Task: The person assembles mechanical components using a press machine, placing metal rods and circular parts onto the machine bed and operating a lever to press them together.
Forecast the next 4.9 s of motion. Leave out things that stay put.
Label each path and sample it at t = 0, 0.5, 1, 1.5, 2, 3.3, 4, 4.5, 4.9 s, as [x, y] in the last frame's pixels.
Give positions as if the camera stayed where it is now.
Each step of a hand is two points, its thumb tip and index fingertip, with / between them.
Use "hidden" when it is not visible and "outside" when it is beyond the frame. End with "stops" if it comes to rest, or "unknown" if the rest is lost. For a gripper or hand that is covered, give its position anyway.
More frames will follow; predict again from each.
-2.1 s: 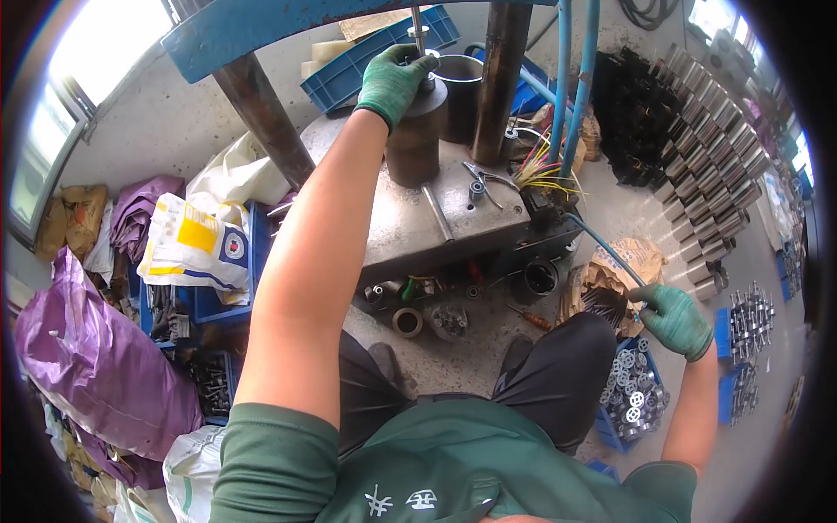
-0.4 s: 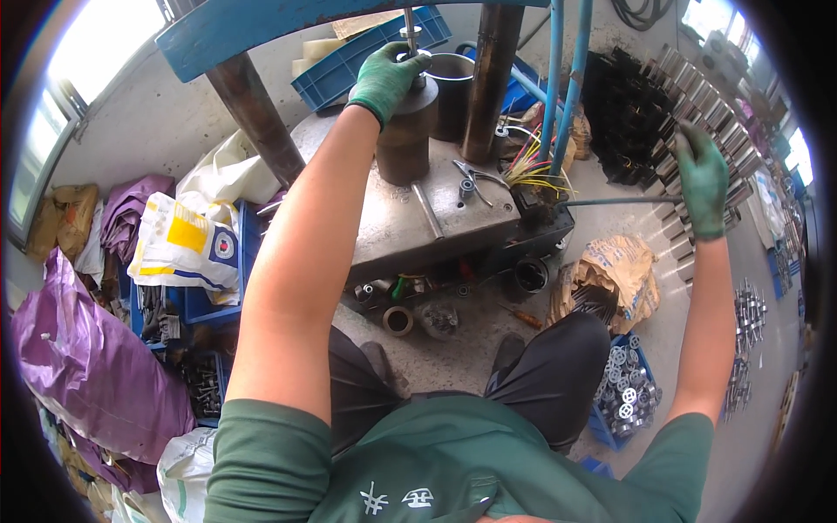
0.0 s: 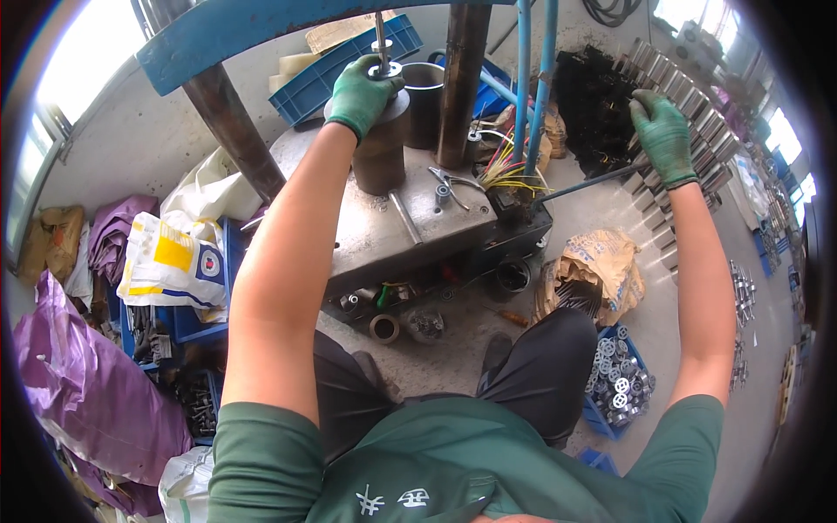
long press lever with ball knob: [599, 179] [611, 245] stops
steel shaft with round discs: [385, 63] [473, 281] [551, 274] hidden hidden hidden hidden hidden hidden
steel shaft with round discs: hidden [299, 265] [299, 265] [299, 265] [299, 265] [360, 241] [389, 217] [393, 218] [381, 224]
small ball bearing: [442, 192] [442, 192] [442, 192] [442, 192] [442, 192] [456, 198] [420, 103] [405, 91] [398, 92]
left hand: [401, 80]/[389, 65] [470, 308]/[469, 271] [464, 313]/[470, 292] [437, 327]/[447, 301] [359, 236]/[358, 223] [370, 224]/[371, 209] [395, 220]/[385, 210] [392, 232]/[384, 220] [391, 238]/[381, 228]
right hand: [634, 101]/[637, 90] [562, 287]/[569, 248] [543, 271]/[547, 261] [627, 437]/[632, 431] [608, 386]/[608, 384] [457, 200]/[461, 193] [431, 109]/[430, 97] [408, 94]/[410, 83] [444, 154]/[448, 141]

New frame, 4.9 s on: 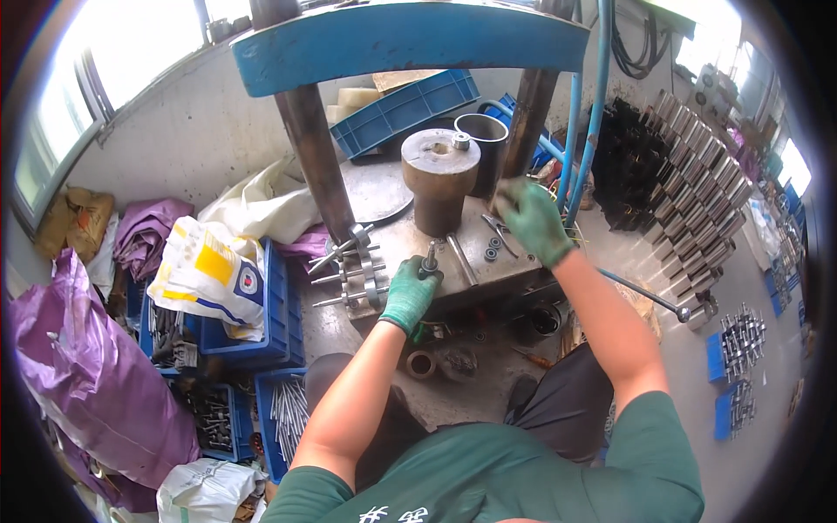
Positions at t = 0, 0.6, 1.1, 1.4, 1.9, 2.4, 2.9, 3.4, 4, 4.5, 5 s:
long press lever with ball knob: [634, 286] [634, 286] [634, 286] [634, 286] [624, 285] [616, 297] [614, 294] [634, 255] [614, 297] stops
steel shaft with round discs: [428, 264] [436, 151] [445, 113] [453, 112] [455, 111] [455, 109] [454, 110] [455, 111] stops
left hand: [437, 278]/[427, 268] [459, 169]/[445, 151] [458, 127]/[445, 104] [467, 126]/[455, 101] [469, 122]/[457, 98] [466, 124]/[454, 102] [467, 121]/[455, 101] [469, 121]/[463, 113] stops
right hand: [497, 203]/[500, 191] [497, 335]/[492, 327] [496, 339]/[493, 330] [520, 353]/[514, 335] [646, 334]/[639, 317] [639, 353]/[633, 346] [643, 348]/[635, 338] [676, 215]/[677, 201] [647, 357]/[634, 346] [646, 347]/[638, 343] [648, 348]/[640, 344]

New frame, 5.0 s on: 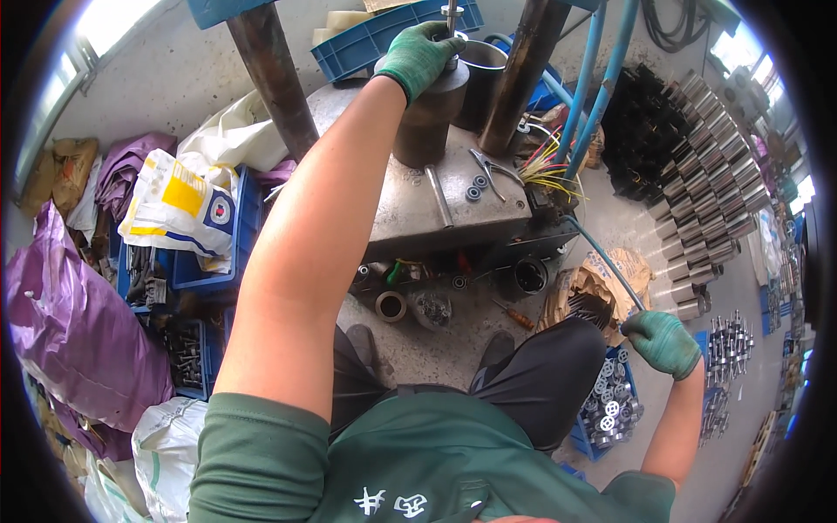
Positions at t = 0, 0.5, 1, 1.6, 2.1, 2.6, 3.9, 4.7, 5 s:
long press lever with ball knob: [609, 263] [611, 259] [637, 214] [661, 277] stops
steel shaft with round discs: [451, 34] [452, 36] [451, 35] [472, 62] [509, 291] [600, 343] hidden hidden hidden
steel shaft with round discs: hidden hidden hidden hidden [315, 228] [315, 228] [326, 223] [336, 222] [339, 214]
small ball bearing: [473, 194] [473, 194] [473, 194] [473, 194] [473, 194] [473, 194] [473, 194] [479, 197] [501, 185]
left hand: [468, 41]/[458, 34] [470, 45]/[459, 36] [469, 45]/[455, 36] [475, 88]/[465, 50] [495, 304]/[518, 280] [463, 320]/[476, 293] [305, 215]/[297, 210] [326, 228]/[323, 227] [343, 215]/[339, 216]
right hand: [636, 335]/[629, 328] [646, 316]/[637, 306] [695, 162]/[698, 151] [680, 171]/[690, 162] [503, 299]/[518, 261] [603, 336]/[603, 337] [501, 227]/[500, 205] [482, 207]/[491, 199] [502, 195]/[506, 181]

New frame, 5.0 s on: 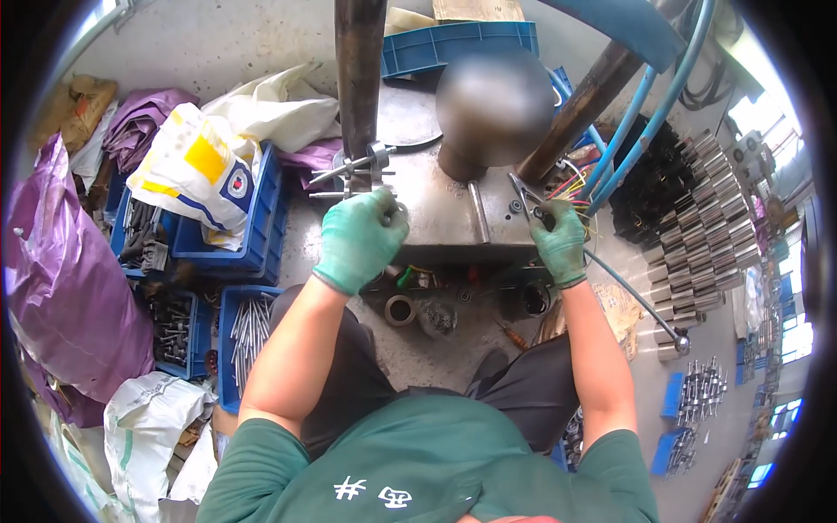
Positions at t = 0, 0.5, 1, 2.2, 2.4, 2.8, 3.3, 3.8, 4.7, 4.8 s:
long press lever with ball knob: [633, 293] [633, 293] [633, 293] [633, 293] [633, 293] [633, 293] [633, 293] [621, 293] [612, 298] [610, 300]
steel shaft with round discs: [392, 212] [447, 218] [429, 211] [444, 194] [478, 108] [512, 59] [517, 59] [527, 61] [518, 58] [518, 59]
small ball bearing: [539, 213] [538, 98] [517, 92] [518, 90] [518, 90] hidden hidden hidden hidden hidden
left hand: [398, 213]/[392, 214] [442, 211]/[437, 206] [431, 203]/[429, 199] [456, 216]/[451, 191] [492, 133]/[488, 115] [519, 77]/[511, 50] [523, 78]/[516, 49] [535, 79]/[526, 55] [527, 76]/[517, 52] [527, 77]/[517, 52]
right hand: [536, 222]/[541, 210] [538, 103]/[542, 93] [514, 92]/[523, 84] [529, 281]/[531, 276] [524, 283]/[520, 272] [516, 288]/[510, 276] [533, 302]/[526, 285] [643, 349]/[639, 326] [630, 356]/[624, 346] [631, 360]/[623, 347]

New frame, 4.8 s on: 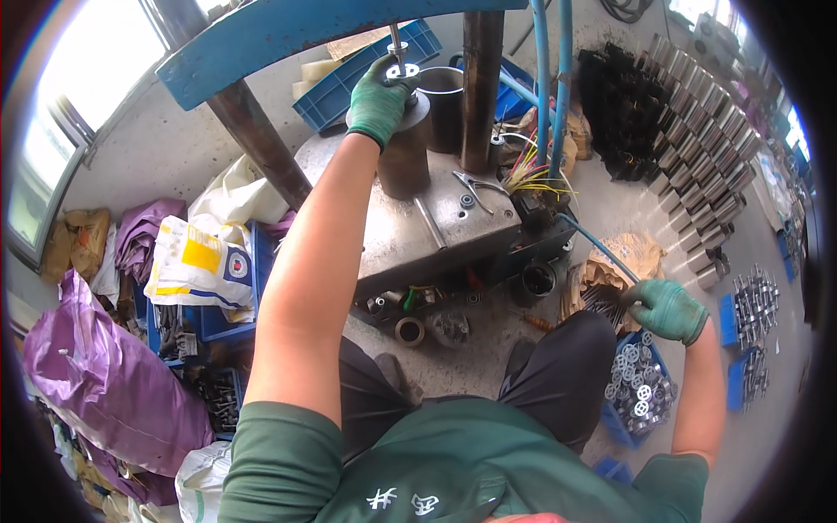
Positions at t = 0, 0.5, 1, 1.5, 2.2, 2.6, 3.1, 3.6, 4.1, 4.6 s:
long press lever with ball knob: [607, 254] [622, 233] [627, 208] [607, 251] [603, 247] [606, 254] [605, 251] [625, 200] [618, 175] [627, 242]
steel shaft with round discs: [402, 67] [401, 66] [403, 67] [402, 68] [404, 68] [407, 69] [404, 69] [404, 70] [406, 72] [493, 286]
left hand: [419, 78]/[403, 59] [417, 75]/[406, 65] [420, 75]/[407, 67] [419, 74]/[411, 69] [419, 75]/[411, 70] [423, 76]/[413, 70] [420, 73]/[410, 66] [420, 75]/[409, 67] [415, 88]/[398, 63] [489, 307]/[496, 271]
right hand: [637, 313]/[627, 301] [662, 216]/[663, 200] [661, 157]/[663, 138] [636, 307]/[628, 291] [640, 304]/[630, 291] [639, 313]/[628, 302] [638, 312]/[628, 299] [670, 131]/[671, 115] [645, 90]/[648, 82] [610, 273]/[612, 252]

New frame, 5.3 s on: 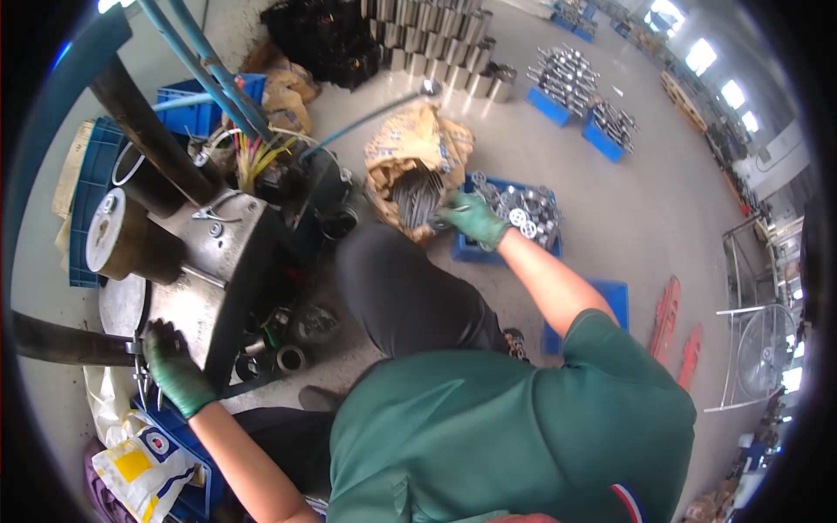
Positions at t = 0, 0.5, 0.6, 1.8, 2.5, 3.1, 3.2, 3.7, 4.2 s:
steel shaft with round discs: [454, 212] [578, 307] [580, 314] hidden hidden hidden hidden hidden hidden
steel shaft with round discs: [139, 366] [139, 366] [139, 366] [142, 368] [182, 312] [183, 301] [182, 305] [190, 305] [183, 314]
small ball bearing: [216, 229] [216, 229] [216, 229] [216, 229] [197, 234] [135, 181] [115, 192] [115, 201] [110, 208]
left hand: [154, 335]/[153, 322] [136, 392]/[135, 374] [136, 383]/[136, 360] [128, 347]/[127, 341] [181, 298]/[181, 297] [192, 311]/[180, 304] [189, 314]/[177, 312] [203, 312]/[194, 309] [208, 321]/[188, 313]
right hand: [435, 214]/[438, 212] [577, 308]/[579, 305] [568, 309]/[569, 307] [220, 241]/[222, 232] [202, 239]/[197, 229] [134, 192]/[135, 177] [115, 200]/[112, 185] [110, 210]/[107, 194] [266, 267]/[259, 259]

